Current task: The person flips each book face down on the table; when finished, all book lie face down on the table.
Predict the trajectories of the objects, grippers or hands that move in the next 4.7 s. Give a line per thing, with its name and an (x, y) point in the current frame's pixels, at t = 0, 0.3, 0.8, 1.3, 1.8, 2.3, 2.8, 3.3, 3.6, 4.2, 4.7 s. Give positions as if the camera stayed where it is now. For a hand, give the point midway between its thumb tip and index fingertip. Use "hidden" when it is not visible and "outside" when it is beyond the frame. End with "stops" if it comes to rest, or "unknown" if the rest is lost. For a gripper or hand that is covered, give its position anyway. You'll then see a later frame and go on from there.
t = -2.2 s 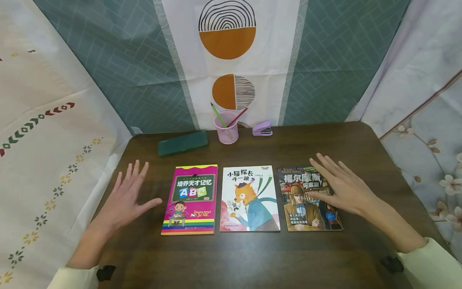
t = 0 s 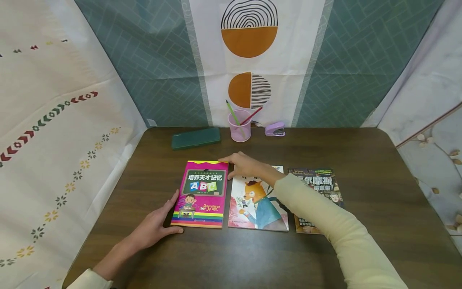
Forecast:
pink ABC book: (201, 193) (201, 193) (201, 193) (200, 189) (196, 184) (195, 180) (194, 176) (188, 165) (188, 161) (190, 161) (195, 164)
left hand: (179, 210) (181, 212) (180, 213) (176, 205) (171, 201) (168, 197) (164, 191) (153, 180) (149, 176) (149, 174) (154, 179)
right hand: (219, 169) (219, 169) (219, 170) (220, 169) (218, 166) (219, 165) (219, 163) (220, 158) (222, 158) (228, 153) (229, 147)

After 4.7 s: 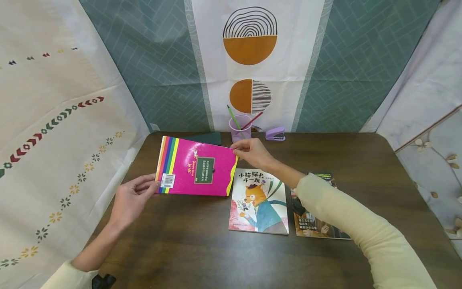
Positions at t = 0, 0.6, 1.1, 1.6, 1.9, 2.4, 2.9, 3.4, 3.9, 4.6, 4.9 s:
pink ABC book: (196, 167) (200, 173) (201, 178) (202, 181) (202, 183) (203, 185) stops
left hand: (156, 181) (164, 192) (168, 199) (170, 204) (171, 206) (171, 207) (173, 210) (164, 203) (167, 190) (172, 187) (173, 187)
right hand: (230, 151) (227, 148) (223, 148) (220, 150) (220, 153) (220, 155) (220, 160) (218, 162) (224, 172) (228, 181) (227, 182)

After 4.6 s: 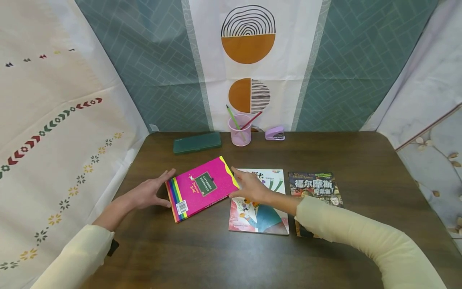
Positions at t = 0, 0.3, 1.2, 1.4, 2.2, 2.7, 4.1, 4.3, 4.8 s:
left hand: (172, 188) (173, 188) (172, 192) (171, 194) (166, 198) (166, 205) (174, 219) (175, 219) (176, 202)
right hand: (227, 181) (227, 183) (227, 180) (226, 179) (223, 170) (221, 167) (224, 164) (224, 164) (233, 160)

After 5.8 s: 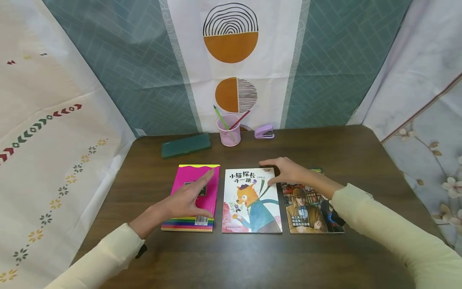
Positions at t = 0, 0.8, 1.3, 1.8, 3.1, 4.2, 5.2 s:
white book with orange cat cover: (251, 200) (251, 200) (251, 200) (253, 199) (253, 184) (248, 164) (243, 158)
left hand: (212, 194) (229, 215) (230, 216) (232, 215) (227, 192) (214, 173) (204, 174)
right hand: (261, 174) (267, 176) (267, 177) (267, 176) (269, 173) (273, 164) (280, 148)

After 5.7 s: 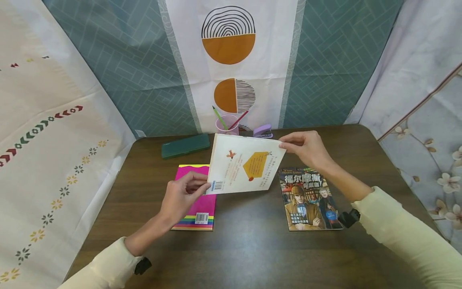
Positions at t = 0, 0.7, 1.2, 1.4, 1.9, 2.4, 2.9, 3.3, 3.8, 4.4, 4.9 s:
white book with orange cat cover: (244, 164) (248, 174) (251, 180) (251, 184) (251, 188) (253, 193) stops
left hand: (207, 186) (216, 202) (223, 213) (226, 216) (229, 222) (232, 225) (232, 225) (232, 226) (227, 221) (224, 202) (216, 191)
right hand: (278, 144) (273, 143) (267, 145) (265, 147) (257, 148) (252, 151) (249, 154) (248, 155) (248, 157) (249, 158) (260, 171)

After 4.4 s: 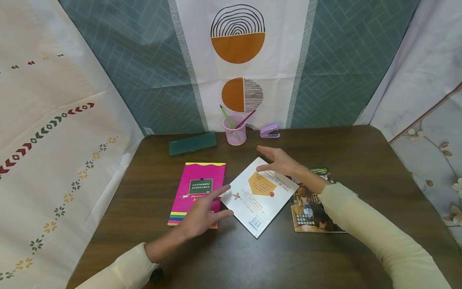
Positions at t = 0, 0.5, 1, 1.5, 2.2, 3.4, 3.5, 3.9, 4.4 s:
left hand: (230, 201) (222, 190) (222, 195) (223, 197) (225, 198) (227, 213) (227, 214) stops
right hand: (255, 158) (266, 171) (282, 181) (287, 185) (286, 184) (276, 174) (275, 174) (273, 174) (270, 173)

